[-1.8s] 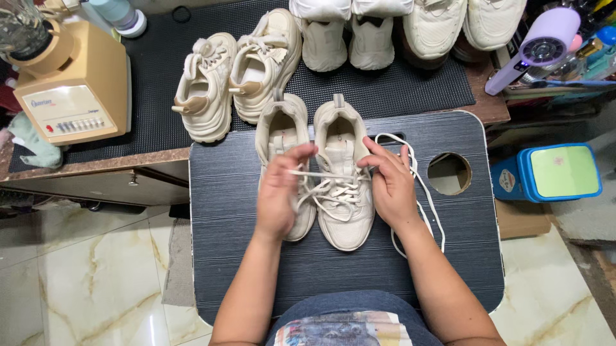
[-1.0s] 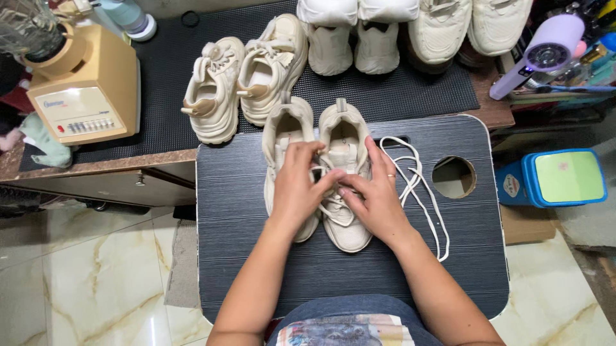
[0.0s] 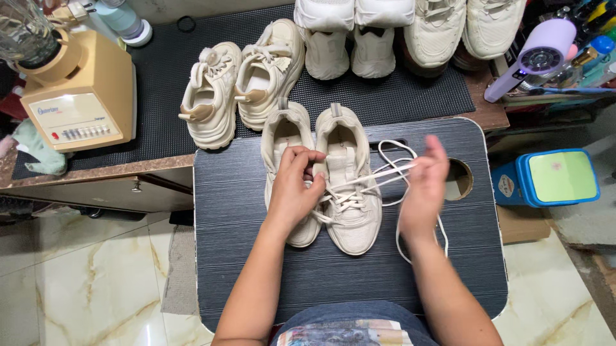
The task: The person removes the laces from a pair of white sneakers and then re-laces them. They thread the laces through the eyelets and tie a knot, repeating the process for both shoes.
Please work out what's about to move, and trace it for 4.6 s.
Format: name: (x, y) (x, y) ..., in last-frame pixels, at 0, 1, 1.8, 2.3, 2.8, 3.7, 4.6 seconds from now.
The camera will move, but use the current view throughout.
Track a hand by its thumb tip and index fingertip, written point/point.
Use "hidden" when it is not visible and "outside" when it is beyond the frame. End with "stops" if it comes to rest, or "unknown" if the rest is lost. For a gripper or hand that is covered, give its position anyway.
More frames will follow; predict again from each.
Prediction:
white shoelace: (361, 187) (383, 182) (357, 196) (343, 197) (336, 194) (316, 197) (318, 218)
left hand: (322, 176)/(322, 157) (323, 174)/(323, 157) (348, 197)/(346, 186) (338, 198)/(333, 187) (315, 174)/(321, 180) (267, 178)/(272, 186) (323, 217)/(310, 219)
right hand: (406, 162)/(406, 159) (448, 156)/(445, 153) (369, 178)/(368, 159) (367, 172)/(367, 165) (364, 173)/(365, 166) (366, 174)/(367, 169) (370, 177)/(361, 172)

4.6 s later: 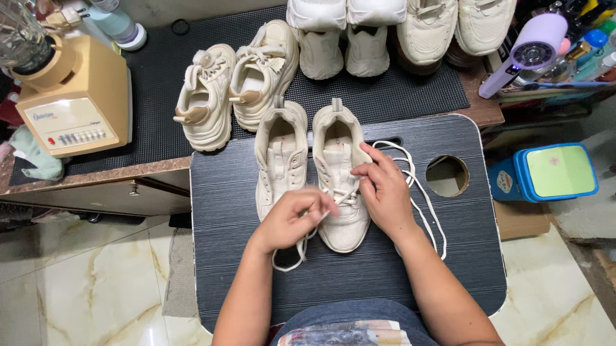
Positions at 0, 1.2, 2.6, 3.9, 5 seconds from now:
white shoelace: (313, 219) (318, 223) (324, 213) (328, 207) (347, 204)
left hand: (319, 218)/(305, 220) (327, 168)/(317, 149) (316, 173)/(318, 155) (319, 178)/(324, 165) (348, 194)/(341, 190)
right hand: (364, 177)/(356, 172) (339, 194)/(341, 190) (332, 192)/(334, 191) (356, 194)/(344, 182) (358, 184)/(359, 170)

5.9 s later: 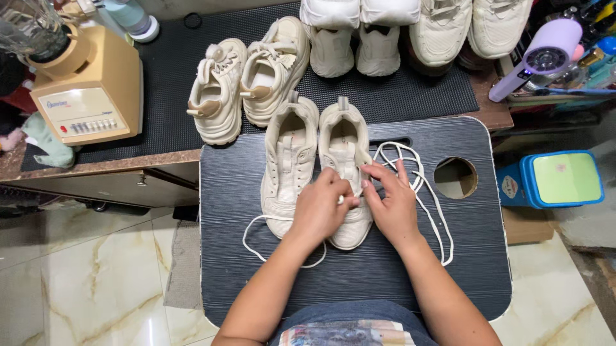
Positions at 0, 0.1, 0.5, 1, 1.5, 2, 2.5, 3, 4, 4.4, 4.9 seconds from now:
white shoelace: (346, 201) (342, 199) (327, 204) (322, 201) (326, 206) (334, 201) (333, 200) (329, 204) (335, 202) (355, 188) (353, 194)
left hand: (357, 204)/(347, 198) (351, 197)/(343, 194) (328, 186)/(321, 172) (304, 171)/(305, 176) (335, 183)/(316, 170) (327, 173)/(320, 152) stops
right hand: (364, 182)/(364, 168) (364, 182)/(364, 168) (365, 182)/(364, 168) (363, 182)/(362, 168) (345, 203)/(348, 192) (377, 183)/(376, 181) (369, 177)/(370, 183) (340, 194)/(339, 191) (365, 181)/(366, 183) (383, 177)/(384, 169) (362, 182)/(364, 183)

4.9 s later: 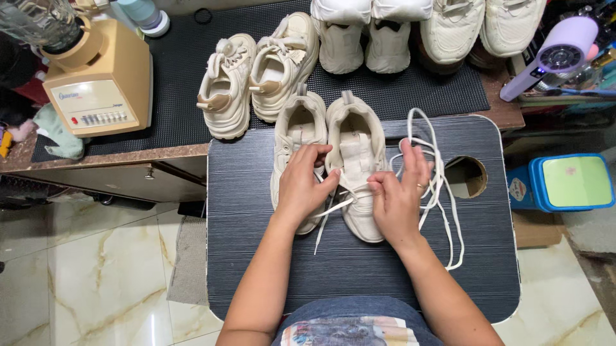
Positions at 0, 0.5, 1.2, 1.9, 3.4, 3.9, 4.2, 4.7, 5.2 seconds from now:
white shoelace: (360, 192) (352, 192) (351, 198) (346, 200) (345, 203) (410, 183) (379, 182) (418, 194) (373, 196)
left hand: (338, 172)/(328, 151) (352, 184)/(335, 142) (343, 183)/(336, 140) (340, 182)/(335, 141) (341, 184)/(335, 141) (338, 184)/(333, 141) (340, 183)/(333, 141) (338, 186)/(334, 142) (368, 201)/(364, 191)
right hand: (369, 180)/(371, 181) (358, 186)/(358, 186) (354, 198)/(357, 196) (351, 203)/(353, 198) (350, 201)/(354, 199) (480, 156)/(482, 148) (377, 195)/(372, 184) (453, 159)/(453, 161) (375, 192)/(378, 184)

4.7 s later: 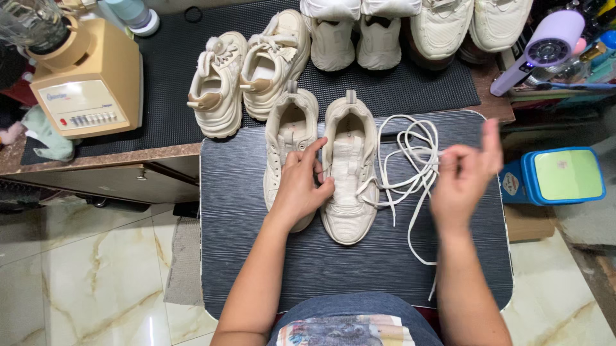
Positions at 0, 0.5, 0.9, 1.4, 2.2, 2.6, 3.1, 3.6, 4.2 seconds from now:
white shoelace: (409, 187) (365, 191) (355, 188) (348, 211) (346, 215) (333, 207) (352, 212) (353, 224) (336, 185)
left hand: (330, 181)/(325, 138) (360, 195)/(356, 186) (334, 172)/(336, 173) (340, 187)/(338, 174) (352, 189)/(349, 183) (306, 149)/(307, 146) (341, 190)/(346, 178) (344, 188)/(347, 176) (334, 183)/(332, 157)
right hand: (443, 152)/(443, 153) (367, 186)/(370, 179) (357, 172)/(355, 161) (360, 171)/(355, 159) (359, 175)/(356, 160) (361, 175)/(358, 162) (362, 173)/(357, 161) (357, 181)/(356, 160) (360, 181)/(367, 157)

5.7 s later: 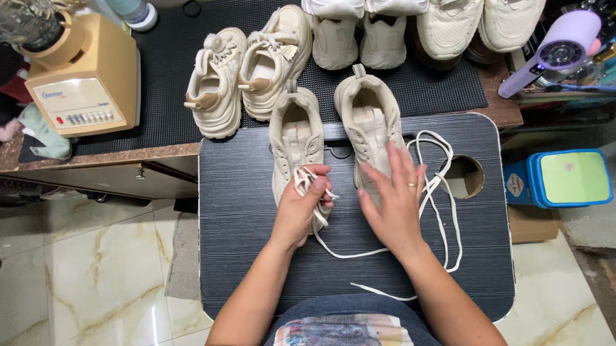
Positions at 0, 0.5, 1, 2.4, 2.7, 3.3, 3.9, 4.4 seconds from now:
off-white sneaker: (296, 152) (296, 152) (290, 162) (287, 159) (287, 160) (295, 162) stops
white shoelace: (314, 197) (337, 206) (324, 246) (312, 246) (302, 238) (319, 213) (311, 193) (294, 207)
left hand: (321, 180)/(327, 172) (352, 223)/(345, 179) (294, 190)/(277, 178) (266, 190)/(270, 183) (225, 188)/(234, 191) (289, 180)/(295, 185) (285, 184)/(290, 182) (280, 193)/(278, 189)
right hand: (359, 194)/(362, 168) (383, 175)/(378, 168) (324, 189)/(314, 182) (294, 194)/(296, 187) (299, 194)/(301, 187) (342, 179)/(342, 168) (339, 181)/(338, 174) (304, 194)/(299, 186)

